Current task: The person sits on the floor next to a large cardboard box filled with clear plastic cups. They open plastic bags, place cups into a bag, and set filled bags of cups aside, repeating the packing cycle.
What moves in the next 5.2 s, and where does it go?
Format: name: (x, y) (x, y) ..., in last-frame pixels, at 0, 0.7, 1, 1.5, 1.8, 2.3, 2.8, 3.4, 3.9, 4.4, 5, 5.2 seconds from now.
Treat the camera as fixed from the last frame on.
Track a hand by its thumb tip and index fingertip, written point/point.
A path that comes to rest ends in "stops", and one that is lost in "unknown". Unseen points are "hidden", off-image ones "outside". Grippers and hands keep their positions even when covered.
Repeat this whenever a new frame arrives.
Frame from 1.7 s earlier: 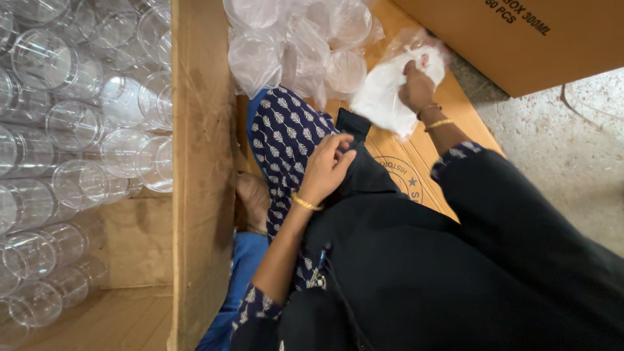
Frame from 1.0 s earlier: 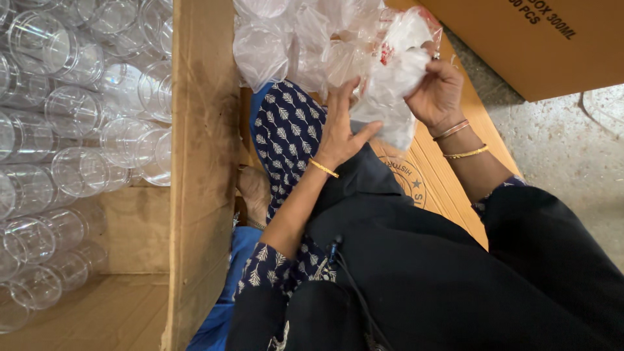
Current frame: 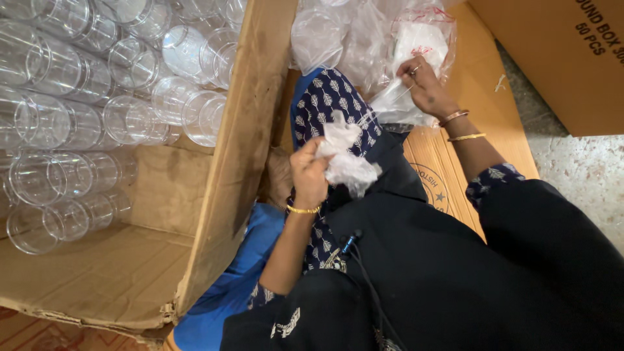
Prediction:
white packet of plastic bags with red print: (419, 54) (415, 103) stops
thin clear plastic bag: (341, 151) (306, 148) (295, 123) (278, 130) (263, 133) (270, 153) (216, 163) (218, 156) (207, 145) (218, 142) (233, 153) (223, 156)
thin clear plastic bag: (355, 174) (311, 174) (284, 161) (292, 172) stops
left hand: (328, 157)/(333, 140) (286, 181)/(297, 165) (278, 179)/(276, 157) (267, 168)/(265, 161) (224, 188)/(228, 184) (220, 185)/(220, 180) (169, 230)/(165, 221) (197, 212)/(152, 218) (187, 185)/(183, 174) (202, 176)/(192, 166) (211, 162)/(219, 164) (201, 162)/(206, 161)
right hand: (403, 79)/(401, 75) (345, 124)/(323, 110) (305, 99)/(308, 81) (297, 105)/(297, 98) outside (309, 135)/(290, 100) (336, 104)/(326, 43) (277, 125)/(265, 108) (271, 160)/(238, 126) (241, 130)/(256, 113) (238, 124)/(237, 113) (233, 134)/(223, 114)

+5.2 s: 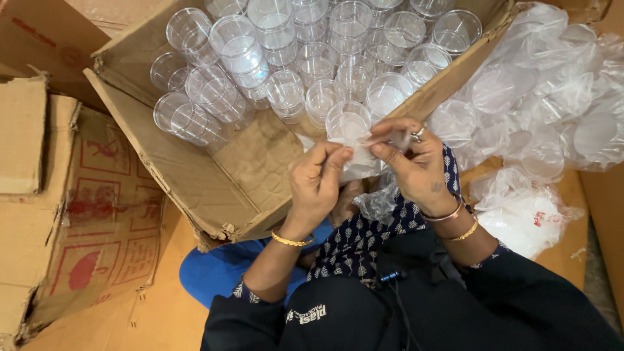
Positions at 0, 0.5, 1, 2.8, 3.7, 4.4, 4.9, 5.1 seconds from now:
thin clear plastic bag: (359, 156) (369, 150) (346, 169) hidden hidden hidden hidden hidden
thin clear plastic bag: (377, 203) (377, 203) hidden (382, 190) (366, 188) (366, 187) (365, 210) (363, 205)
left hand: (346, 149)/(347, 152) (365, 163)/(362, 153) (308, 152)/(302, 141) (388, 212)/(372, 176) (350, 165)/(349, 166) (319, 167)/(327, 168) (315, 166)/(319, 162) (307, 172)/(309, 156)
right hand: (374, 147)/(379, 131) (373, 139)/(371, 143) (367, 132)/(396, 139) (553, 110)/(563, 108) (375, 175)/(377, 169) (381, 159)/(393, 157) (388, 153)/(381, 159) (389, 155)/(399, 160)

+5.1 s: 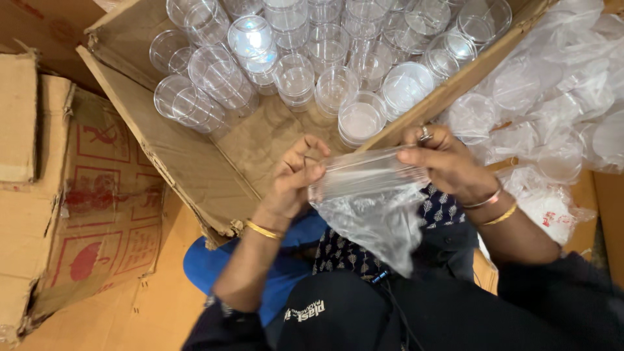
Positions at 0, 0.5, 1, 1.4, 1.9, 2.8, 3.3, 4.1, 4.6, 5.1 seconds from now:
thin clear plastic bag: (375, 203) (299, 32) (300, 26) (376, 155) hidden hidden hidden hidden hidden hidden
clear plastic cup with whitish base: hidden outside outside (368, 179) hidden hidden hidden hidden hidden hidden
clear plastic cup: (176, 98) (176, 98) (176, 98) (176, 98) (176, 98) (176, 102) (284, 45) hidden hidden hidden
clear plastic cup: (212, 66) (212, 66) (212, 66) (212, 66) (209, 69) (221, 79) (434, 9) hidden hidden hidden
left hand: (320, 168)/(322, 150) (261, 11)/(252, 2) outside (376, 175)/(396, 153) (247, 70)/(236, 54) (206, 110)/(160, 81) (314, 78)/(292, 28) (322, 53)/(304, 17) (237, 55)/(216, 37) (248, 85)/(228, 62)
right hand: (406, 153)/(417, 158) (320, 0)/outside outside (371, 80)/(379, 84) (582, 142)/(590, 143) (221, 107)/(209, 56) (421, 26)/outside (405, 38)/outside (399, 25)/outside (244, 74)/(244, 19)

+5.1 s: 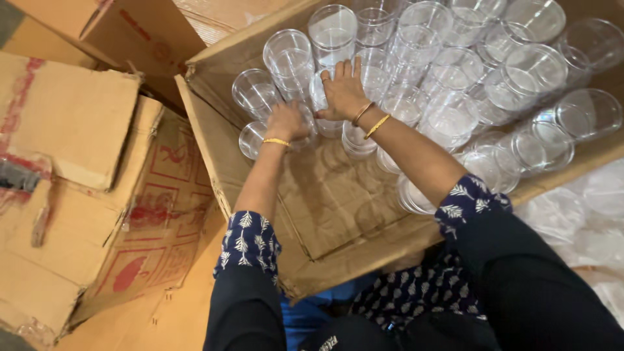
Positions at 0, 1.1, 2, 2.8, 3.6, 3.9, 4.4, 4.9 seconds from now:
clear plastic cup: (253, 90) (253, 90) (255, 103) (453, 143) hidden hidden hidden hidden
clear plastic cup: (331, 90) (468, 60) hidden hidden hidden hidden hidden hidden
left hand: (312, 126)/(297, 101) (400, 99)/(409, 75) (277, 116)/(249, 73) (446, 177)/(457, 124) (370, 115)/(369, 90) (315, 153)/(310, 117) (319, 187)/(321, 156) (333, 205)/(359, 132)
right hand: (313, 118)/(325, 68) (427, 92)/(436, 58) (320, 142)/(321, 97) (507, 187)/(538, 145) (437, 190)/(447, 160) (343, 136)/(338, 126) (313, 148)/(304, 114) (455, 158)/(473, 99)

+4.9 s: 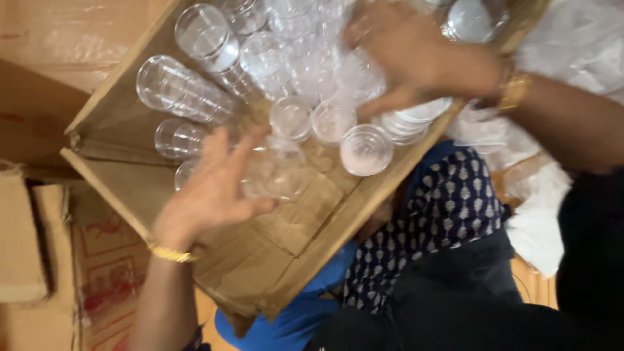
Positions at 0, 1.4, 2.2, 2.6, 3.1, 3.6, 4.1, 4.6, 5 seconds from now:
clear plastic cup: (163, 83) (163, 83) (163, 83) (163, 83) (166, 88) (227, 90) (367, 125) hidden hidden
left hand: (272, 208)/(266, 127) (478, 52)/outside (349, 52)/(337, 29) (227, 173)/(221, 145) (240, 187)/(226, 148) (248, 158)/(218, 97) (318, 65)/(336, 6) (315, 118)/(309, 105) (244, 91)/(238, 78)
right hand: (369, 111)/(359, 46) outside (430, 62)/(429, 34) (313, 181)/(299, 167) (195, 115)/(175, 74) (260, 119)/(253, 62) (380, 160)/(377, 110) (355, 135)/(338, 98) (324, 123)/(310, 93)

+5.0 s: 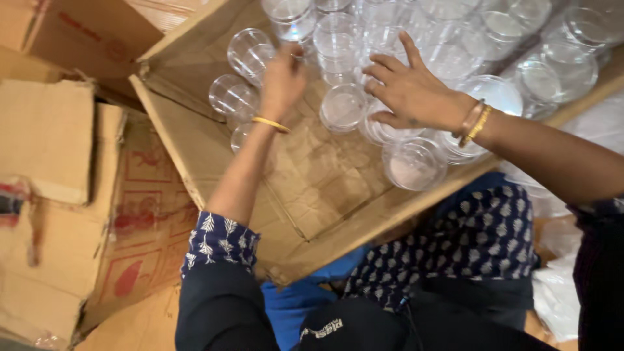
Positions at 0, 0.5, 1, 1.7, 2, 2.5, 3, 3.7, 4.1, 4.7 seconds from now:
clear plastic cup: (250, 51) (258, 53) (321, 99) hidden hidden hidden hidden hidden hidden hidden
clear plastic cup: hidden hidden (292, 29) (295, 30) (275, 37) (417, 103) (418, 104) (418, 104) hidden hidden
left hand: (305, 67)/(303, 53) (284, 65)/(248, 34) (328, 119)/(312, 83) (312, 57)/(287, 10) (298, 51)/(262, 10) (409, 133)/(411, 82) (294, 68)/(277, 32) (315, 75)/(301, 27) (314, 93)/(300, 47) (283, 99)/(273, 66)

